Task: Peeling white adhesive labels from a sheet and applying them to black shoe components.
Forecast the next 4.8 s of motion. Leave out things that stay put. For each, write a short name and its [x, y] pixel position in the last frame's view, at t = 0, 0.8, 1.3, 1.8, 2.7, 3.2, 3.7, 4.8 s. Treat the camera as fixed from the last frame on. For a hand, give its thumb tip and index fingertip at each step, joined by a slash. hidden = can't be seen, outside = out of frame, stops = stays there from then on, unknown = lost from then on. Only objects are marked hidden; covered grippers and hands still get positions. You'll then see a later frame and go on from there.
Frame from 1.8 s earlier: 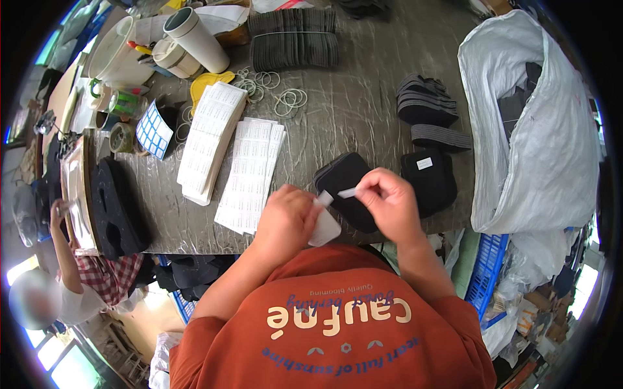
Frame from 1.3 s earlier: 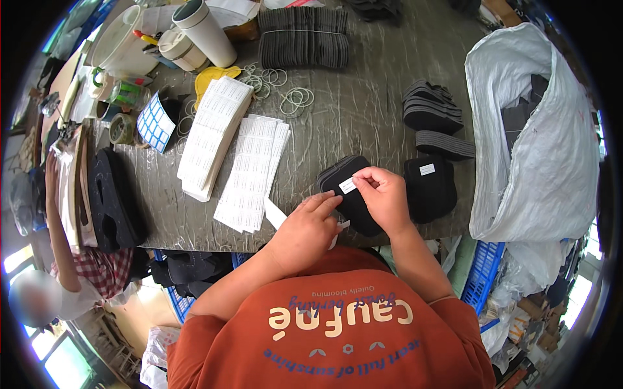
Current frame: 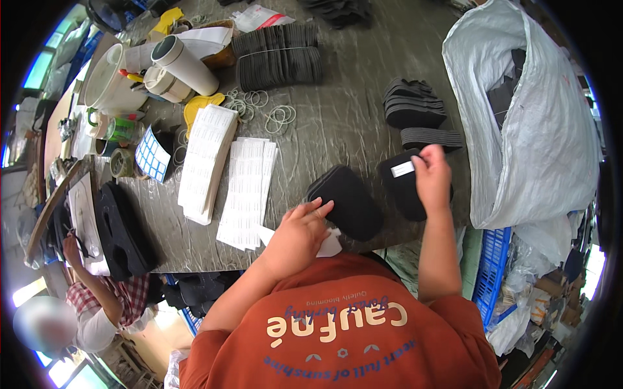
white label backing sheet: [327, 243] [326, 252] [277, 239] [278, 240] [321, 221] [315, 247] [326, 252] [332, 249]
black shoe component: [406, 185] [422, 184] stops
black shoe component: [349, 202] [349, 202] [349, 202] [345, 202] [422, 184] stops
small white label: hidden [341, 194] [338, 195] [337, 192] [409, 165] stops
left hand: [321, 236]/[321, 233] [333, 241]/[323, 236] [335, 239]/[326, 232] [335, 240]/[326, 233] [313, 214]/[308, 210] [305, 223]/[297, 222] [324, 239]/[317, 235] [330, 237]/[326, 231]
right hand: [411, 157]/[418, 157] [346, 186]/[347, 186] [343, 188]/[346, 187] [347, 177]/[357, 169] [331, 226]/[331, 212] [349, 194]/[353, 191] [347, 188]/[345, 189] [344, 187]/[346, 189]

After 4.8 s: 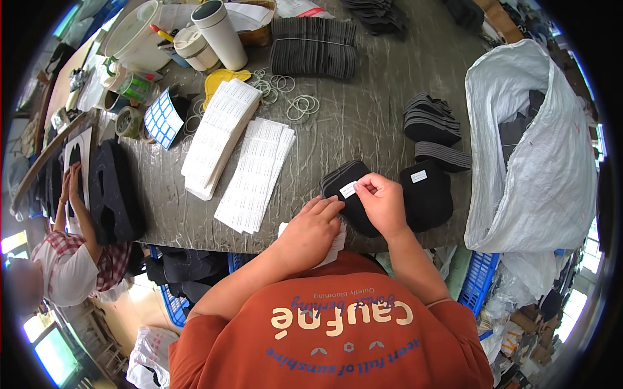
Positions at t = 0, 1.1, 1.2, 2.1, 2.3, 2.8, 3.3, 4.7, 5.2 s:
white label backing sheet: [334, 245] [345, 230] [345, 233] [346, 214] [339, 207] [329, 210] [291, 217] [330, 230] [338, 214]
black shoe component: [353, 199] [361, 201] [363, 210] [434, 202] [434, 202] [434, 202] [434, 202] [434, 202] hidden
black shoe component: hidden hidden hidden [363, 194] [363, 194] [363, 194] [363, 194] [368, 200] [428, 198]
small white label: [349, 190] [355, 187] [356, 190] [422, 190] [422, 190] [422, 190] [422, 190] [422, 190] hidden
small white label: hidden hidden hidden hidden hidden hidden [350, 193] [360, 183] [420, 176]
left hand: [334, 232]/[330, 227] [347, 216]/[343, 207] [345, 218]/[343, 209] [352, 192]/[349, 189] [350, 186]/[342, 187] [321, 193]/[314, 197] [338, 233]/[327, 226] [332, 221]/[326, 217] [331, 197]/[325, 201]
right hand: [355, 187]/[357, 189] [364, 179]/[373, 175] [368, 179]/[377, 179] [392, 189]/[394, 182] [363, 193]/[365, 189] [344, 207]/[347, 205] [360, 190]/[361, 189] [380, 175]/[387, 175] [350, 201]/[352, 199]

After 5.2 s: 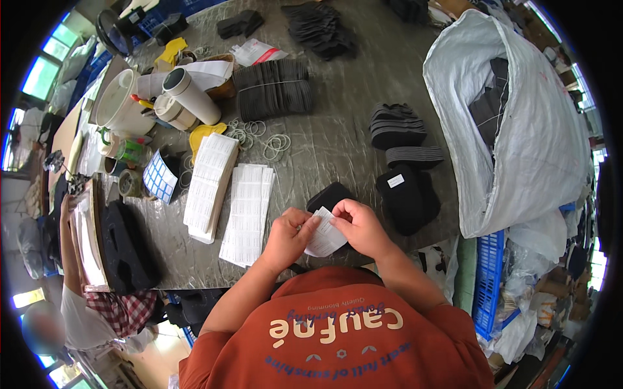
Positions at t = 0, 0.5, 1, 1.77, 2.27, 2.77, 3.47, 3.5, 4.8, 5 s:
white label backing sheet: [324, 234] [323, 250] [325, 249] [328, 245] [325, 242] [316, 255] [325, 251] stops
black shoe component: [334, 199] [334, 199] [334, 199] [341, 213] [409, 198] stops
small white label: hidden [334, 209] [331, 206] [335, 205] [390, 180] stops
small white label: hidden hidden hidden hidden [328, 221] [337, 202] [331, 207] [331, 207] [335, 203] [346, 198]
left hand: [314, 220]/[311, 225] [324, 247]/[317, 243] [326, 246]/[321, 241] [325, 237]/[321, 235] [316, 230]/[318, 224] [317, 240]/[304, 239] [326, 245]/[321, 239] [326, 245]/[321, 239] [326, 238]/[327, 229] [329, 242]/[326, 234]
right hand: [332, 220]/[333, 218] [339, 204]/[340, 204] [336, 202]/[338, 202] [342, 196]/[347, 195] [372, 195]/[374, 190] [346, 197]/[348, 198] [336, 202]/[339, 198] [336, 202]/[339, 196] [349, 198]/[353, 196] [358, 191]/[363, 190]

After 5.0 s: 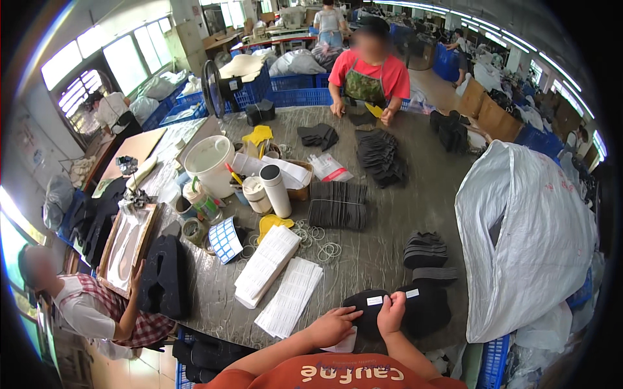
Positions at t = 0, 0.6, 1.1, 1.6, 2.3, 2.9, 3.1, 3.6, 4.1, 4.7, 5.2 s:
white label backing sheet: [343, 341] [347, 337] [350, 333] [336, 321] [335, 325] [339, 318] [339, 323] [338, 320] [322, 329] [335, 336] [350, 330]
black shoe component: [373, 315] [370, 313] [422, 307] stops
small white label: [375, 301] [369, 299] [413, 299] stops
small white label: hidden hidden hidden hidden hidden hidden hidden hidden hidden [374, 299] [356, 319]
left hand: [352, 333]/[351, 327] [354, 332]/[350, 326] [354, 314]/[349, 314] [343, 310]/[334, 307] [342, 314]/[334, 311] [342, 312]/[333, 306] [346, 314]/[333, 311] [345, 306]/[335, 306] [326, 308]/[319, 309] [343, 325]/[339, 320] [344, 329]/[345, 326]
right hand: [385, 298]/[390, 297] [376, 296]/[385, 285] [373, 317]/[382, 299] [349, 320]/[351, 309] [352, 326]/[350, 314] [352, 317]/[353, 307] [354, 321]/[356, 313] [359, 310]/[360, 309] [344, 318]/[345, 315] [377, 302]/[378, 303] [363, 319]/[365, 319]

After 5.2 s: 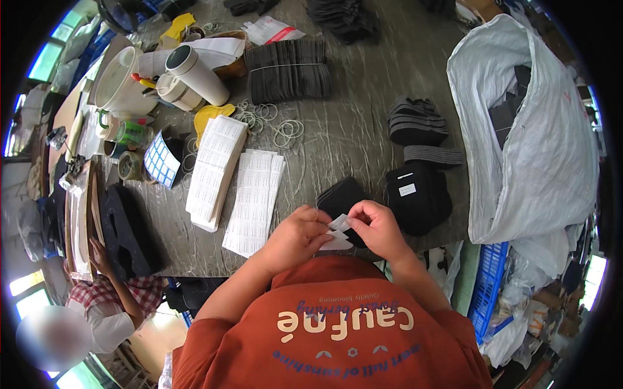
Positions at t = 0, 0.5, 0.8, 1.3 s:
white label backing sheet: [334, 240] [333, 242] [333, 243] [288, 233]
small white label: [340, 223] [344, 203] stops
left hand: [326, 240]/[326, 236] [334, 249]/[329, 245] stops
right hand: [348, 221]/[350, 221] [349, 198]/[349, 198] [347, 196]/[349, 196] [348, 195]/[353, 187]

